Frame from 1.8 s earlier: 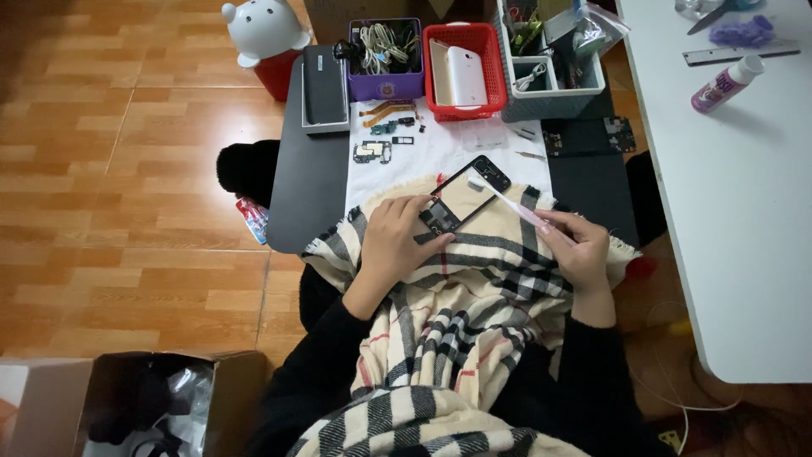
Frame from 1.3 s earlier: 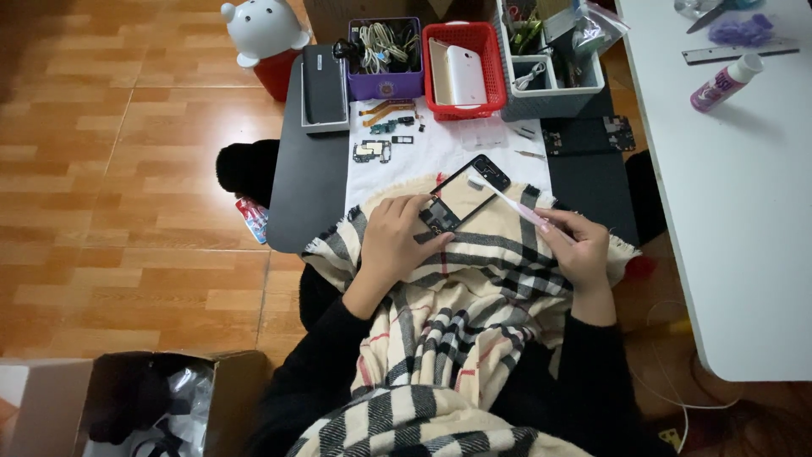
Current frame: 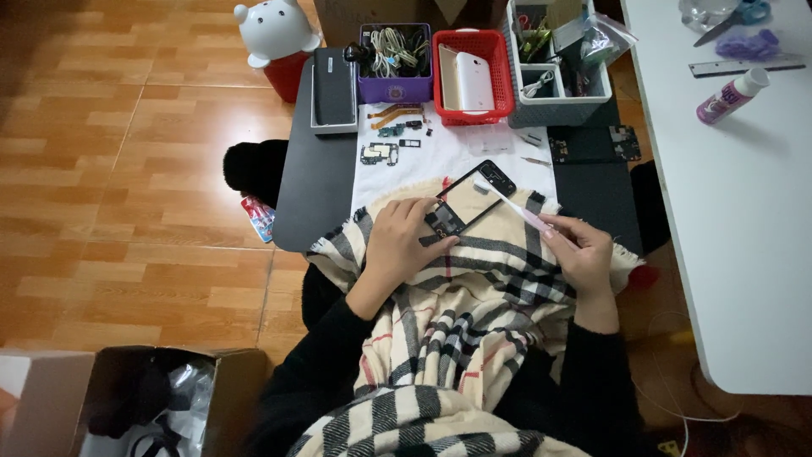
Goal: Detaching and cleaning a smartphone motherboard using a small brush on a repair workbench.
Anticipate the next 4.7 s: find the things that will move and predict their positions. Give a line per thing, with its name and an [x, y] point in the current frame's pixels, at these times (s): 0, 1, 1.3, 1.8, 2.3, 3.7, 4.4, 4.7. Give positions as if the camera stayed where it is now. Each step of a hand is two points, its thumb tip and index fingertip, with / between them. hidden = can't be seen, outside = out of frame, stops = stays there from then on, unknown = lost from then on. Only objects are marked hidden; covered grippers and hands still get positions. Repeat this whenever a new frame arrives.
pink and white toothbrush: [523, 211] [523, 210] [524, 211] [524, 210] [524, 211] [524, 208] [495, 221] [493, 222]
right hand: [542, 228]/[540, 216] [542, 227]/[539, 215] [542, 227]/[540, 214] [542, 227]/[542, 214] [540, 226]/[539, 214] [538, 225]/[535, 211] [514, 235]/[505, 225] [510, 235]/[504, 225]

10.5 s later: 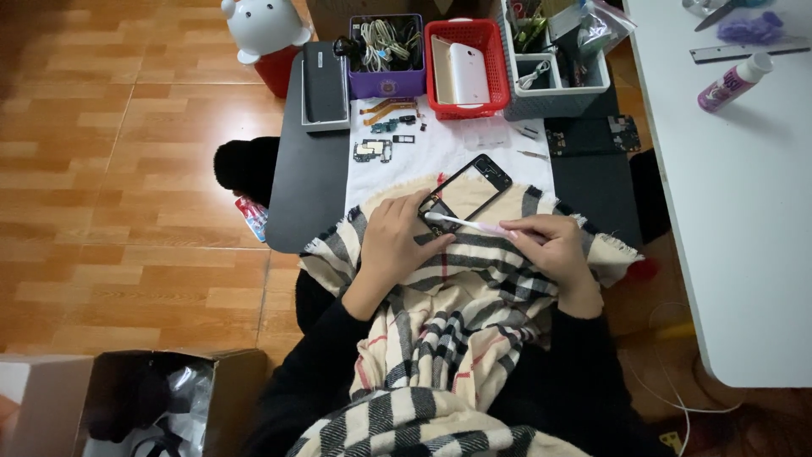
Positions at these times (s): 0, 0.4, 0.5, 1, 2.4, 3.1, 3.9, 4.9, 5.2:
pink and white toothbrush: [483, 227] [484, 222] [485, 221] [487, 219] [488, 218] [487, 218] [528, 183] [485, 208] [498, 203]
left hand: [450, 239]/[427, 191] [450, 238]/[427, 190] [450, 237]/[427, 190] [450, 237]/[427, 189] [450, 236]/[427, 190] [449, 236]/[426, 191] [407, 191]/[409, 182] [440, 247]/[419, 186] [439, 248]/[424, 189]
right hand: [507, 230]/[500, 222] [505, 227]/[501, 217] [506, 226]/[501, 216] [509, 224]/[504, 214] [508, 222]/[503, 212] [506, 224]/[502, 213] [553, 207]/[549, 193] [506, 220]/[498, 211] [516, 218]/[508, 209]

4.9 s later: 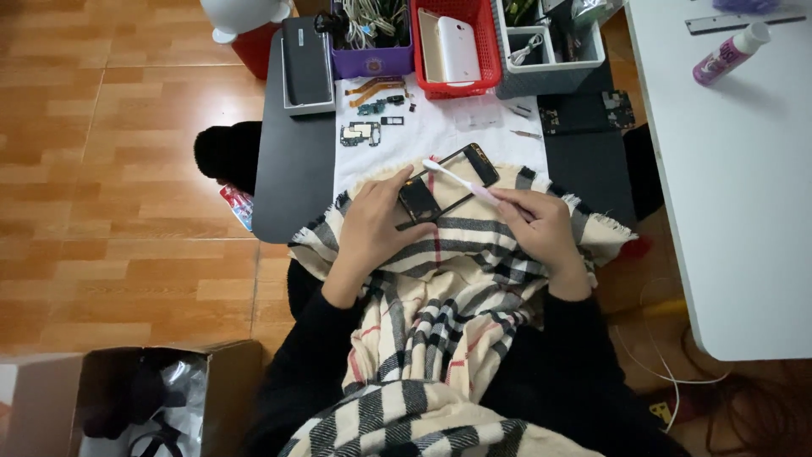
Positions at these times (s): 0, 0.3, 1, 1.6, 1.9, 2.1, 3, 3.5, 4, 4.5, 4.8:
pink and white toothbrush: [477, 189] [490, 183] stops
right hand: [498, 201]/[490, 191] [508, 199]/[501, 189] [513, 197]/[503, 186] stops

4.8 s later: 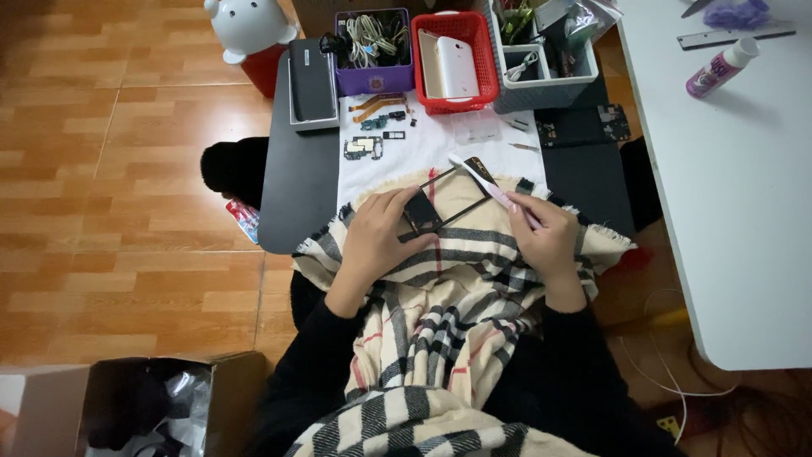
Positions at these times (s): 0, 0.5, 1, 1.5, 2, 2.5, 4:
pink and white toothbrush: [494, 190] [497, 190] [509, 190] [503, 198] [513, 200] stops
right hand: [513, 202]/[505, 193] [515, 201]/[508, 190] [522, 206]/[515, 196] [527, 207]/[521, 198] stops

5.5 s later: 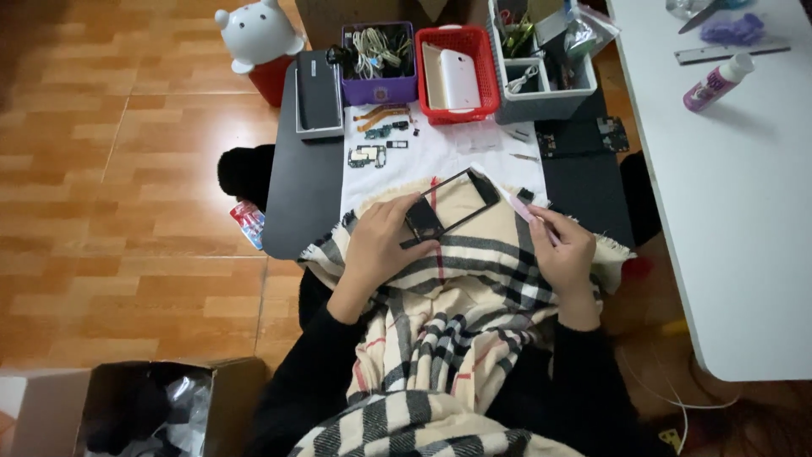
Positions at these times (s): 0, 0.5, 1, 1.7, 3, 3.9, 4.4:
pink and white toothbrush: [516, 204] [508, 209] [520, 208] [524, 207] [514, 207] [520, 205] [474, 214]
right hand: [531, 218]/[526, 207] [523, 226]/[520, 215] [532, 222]/[529, 207] [532, 222]/[528, 208] [530, 222]/[527, 208] [526, 220]/[524, 201] [487, 237]/[481, 224]

